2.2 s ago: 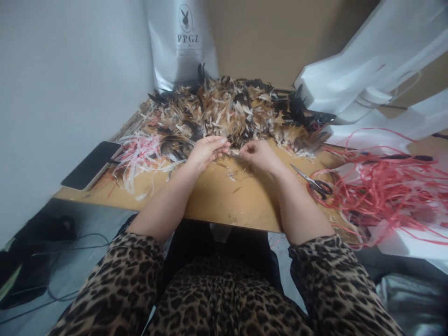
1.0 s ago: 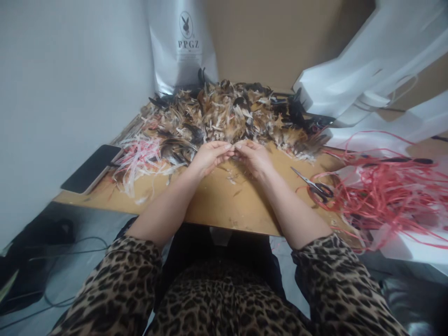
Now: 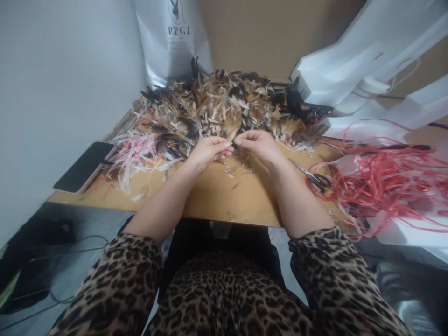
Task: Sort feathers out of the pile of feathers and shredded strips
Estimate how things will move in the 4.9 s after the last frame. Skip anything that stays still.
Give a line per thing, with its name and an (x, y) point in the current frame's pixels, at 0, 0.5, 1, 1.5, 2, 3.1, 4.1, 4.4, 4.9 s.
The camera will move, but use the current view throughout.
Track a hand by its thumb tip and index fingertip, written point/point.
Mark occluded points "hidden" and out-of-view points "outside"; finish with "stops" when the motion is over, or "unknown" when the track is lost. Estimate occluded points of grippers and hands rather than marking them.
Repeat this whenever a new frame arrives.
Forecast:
small bunch of brown feathers: (232, 129) (229, 129) (231, 135) (233, 138) (230, 130) stops
right hand: (235, 142)/(238, 143) (250, 163)/(245, 161) (243, 159)/(241, 160) (238, 156)/(239, 155) (230, 144)/(233, 146) (237, 134)/(240, 134) (228, 143)/(230, 142) stops

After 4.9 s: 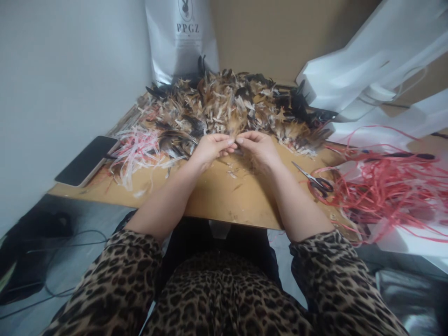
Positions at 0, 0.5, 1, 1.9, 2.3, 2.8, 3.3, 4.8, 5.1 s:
small bunch of brown feathers: (236, 127) (227, 125) (230, 129) (231, 130) (232, 129) (232, 130) (235, 131) (228, 126) (225, 125)
single brown feather: hidden (230, 153) (241, 145) (244, 143) (245, 143) (236, 140) hidden hidden hidden
left hand: (235, 140)/(234, 142) (227, 132)/(225, 133) (231, 140)/(231, 140) (232, 143)/(230, 143) (232, 144)/(232, 143) (231, 142)/(231, 141) (233, 144)/(233, 144) (229, 138)/(228, 138) (227, 137)/(227, 137)
right hand: (236, 141)/(238, 142) (230, 163)/(229, 165) (243, 147)/(245, 147) (251, 135)/(254, 135) (250, 135)/(253, 136) (238, 143)/(240, 139) (239, 137)/(244, 140) (242, 148)/(243, 145) (242, 149)/(241, 149)

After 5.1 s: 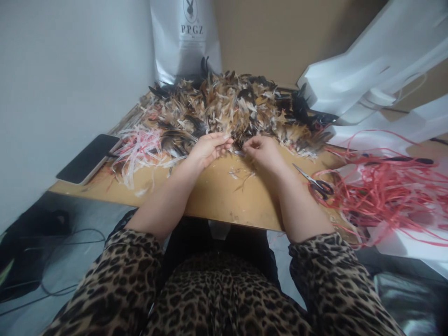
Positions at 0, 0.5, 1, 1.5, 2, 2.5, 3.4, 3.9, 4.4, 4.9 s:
small bunch of brown feathers: (228, 126) (229, 127) (233, 129) (236, 129) (236, 130) (237, 132) (230, 125) (232, 128) (238, 131) (238, 131)
left hand: (230, 138)/(229, 138) (230, 138)/(229, 138) (232, 142)/(232, 141) (234, 143)/(233, 142) (232, 141)/(235, 140) (235, 144)/(236, 143) (226, 134)/(228, 131) (227, 136)/(230, 134) (237, 141)/(236, 143) (238, 143)/(236, 145)
right hand: (244, 150)/(243, 150) (238, 145)/(238, 148) (252, 134)/(255, 135) (253, 129)/(255, 133) (243, 138)/(243, 134) (242, 136)/(246, 140) (243, 133)/(245, 132) (236, 139)/(239, 139) (241, 140)/(244, 141) (240, 137)/(243, 140)

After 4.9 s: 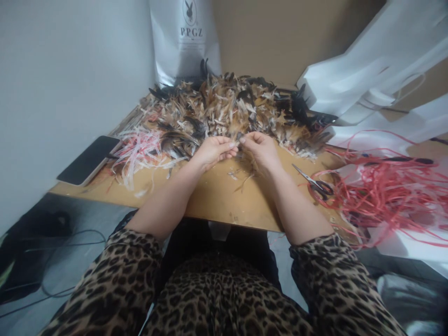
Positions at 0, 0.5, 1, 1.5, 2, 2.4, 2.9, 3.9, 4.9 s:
right hand: (239, 138)/(242, 141) (236, 137)/(238, 139) (236, 139)/(240, 143) (234, 140)/(239, 143) (234, 141)/(241, 146) (234, 141)/(240, 147) (234, 142)/(240, 146) (234, 142)/(241, 146) (233, 146)/(234, 145)

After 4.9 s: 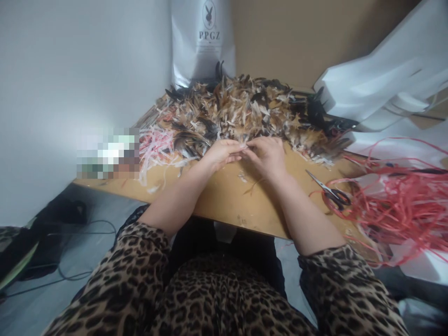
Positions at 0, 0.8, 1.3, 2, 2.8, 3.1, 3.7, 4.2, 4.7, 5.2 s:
small bunch of brown feathers: (244, 136) (243, 132) (246, 136) (248, 138) (251, 137) (233, 116) (238, 127) (248, 133) stops
left hand: (246, 145)/(244, 147) (245, 140)/(242, 144) (248, 145)/(245, 148) (247, 146)/(245, 150) (249, 151)/(246, 155) (232, 127)/(230, 130) (238, 134)/(236, 137) (246, 141)/(245, 144) (248, 143)/(246, 146) (249, 144)/(246, 147)
right hand: (245, 148)/(247, 147) (254, 159)/(251, 161) (247, 157)/(248, 157) (251, 150)/(251, 152) (250, 148)/(254, 151) (256, 143)/(257, 147) (245, 155)/(244, 157) (253, 141)/(254, 143) (247, 145)/(249, 147) (248, 143)/(252, 143)

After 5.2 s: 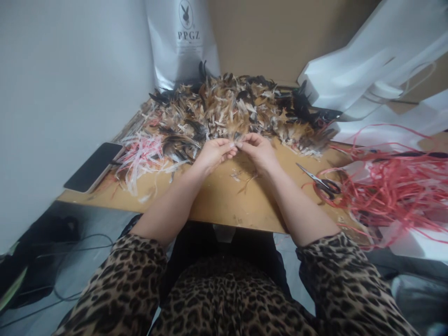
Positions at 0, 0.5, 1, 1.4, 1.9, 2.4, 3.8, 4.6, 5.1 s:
small bunch of brown feathers: (237, 132) (240, 132) (240, 133) (239, 133) (220, 119) (215, 118) (230, 131) (236, 133) (236, 132)
left hand: (238, 144)/(235, 147) (239, 145)/(239, 149) (240, 147)/(239, 150) (239, 149)/(238, 153) (219, 128)/(218, 133) (216, 126)/(214, 131) (229, 141)/(229, 142) (233, 144)/(232, 146) (234, 145)/(234, 148)
right hand: (235, 143)/(240, 143) (237, 142)/(243, 145) (238, 142)/(244, 144) (237, 143)/(243, 146) (236, 148)/(238, 150) (232, 157)/(231, 160) (232, 142)/(235, 143) (237, 136)/(240, 140) (233, 140)/(238, 142)

